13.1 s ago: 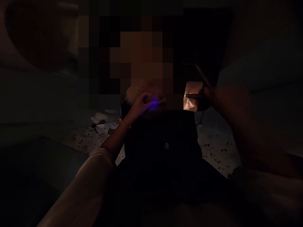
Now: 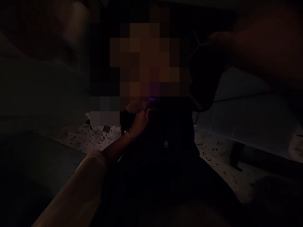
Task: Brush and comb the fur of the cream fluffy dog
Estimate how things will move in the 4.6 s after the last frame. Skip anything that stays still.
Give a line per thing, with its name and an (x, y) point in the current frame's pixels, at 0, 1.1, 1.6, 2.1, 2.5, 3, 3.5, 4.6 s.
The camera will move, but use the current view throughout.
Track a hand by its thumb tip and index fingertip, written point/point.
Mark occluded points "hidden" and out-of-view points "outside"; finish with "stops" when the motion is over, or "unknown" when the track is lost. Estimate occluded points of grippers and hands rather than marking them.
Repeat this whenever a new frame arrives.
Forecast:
rectangular slicker brush: hidden (155, 101) (161, 85) (151, 98) (184, 63) (143, 99) hidden (170, 93)

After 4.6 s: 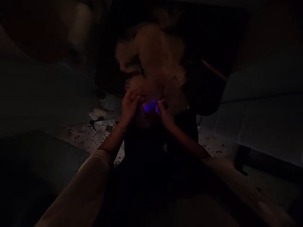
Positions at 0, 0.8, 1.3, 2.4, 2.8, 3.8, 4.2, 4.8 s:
rectangular slicker brush: (174, 97) (158, 81) (163, 80) (146, 83) (147, 82) (147, 88) (145, 86) (148, 89)
left hand: (143, 94)/(139, 90) (147, 99)/(142, 98) (144, 98)/(141, 96) (147, 100)/(147, 100) (148, 99)/(150, 101) (150, 100)/(150, 102) (150, 101)/(149, 104) (157, 104)/(156, 107)
right hand: (159, 99)/(159, 110) (148, 92)/(149, 94) (146, 95)/(148, 95) (148, 97)/(147, 95) (147, 97)/(148, 98) (149, 99)/(147, 97) (149, 98)/(148, 96) (159, 103)/(160, 102)

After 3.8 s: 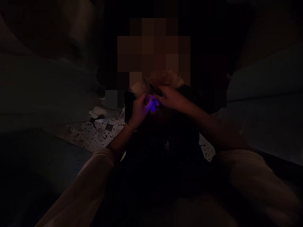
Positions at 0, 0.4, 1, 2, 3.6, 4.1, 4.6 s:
rectangular slicker brush: (151, 85) (148, 83) (152, 86) (173, 70) hidden hidden (149, 89)
left hand: (153, 98)/(153, 99) (153, 99)/(152, 102) (161, 102)/(160, 104) (166, 100)/(164, 103) unknown
right hand: (152, 96)/(151, 95) (153, 95)/(151, 93) (162, 100)/(163, 99) (168, 97)/(171, 102) unknown

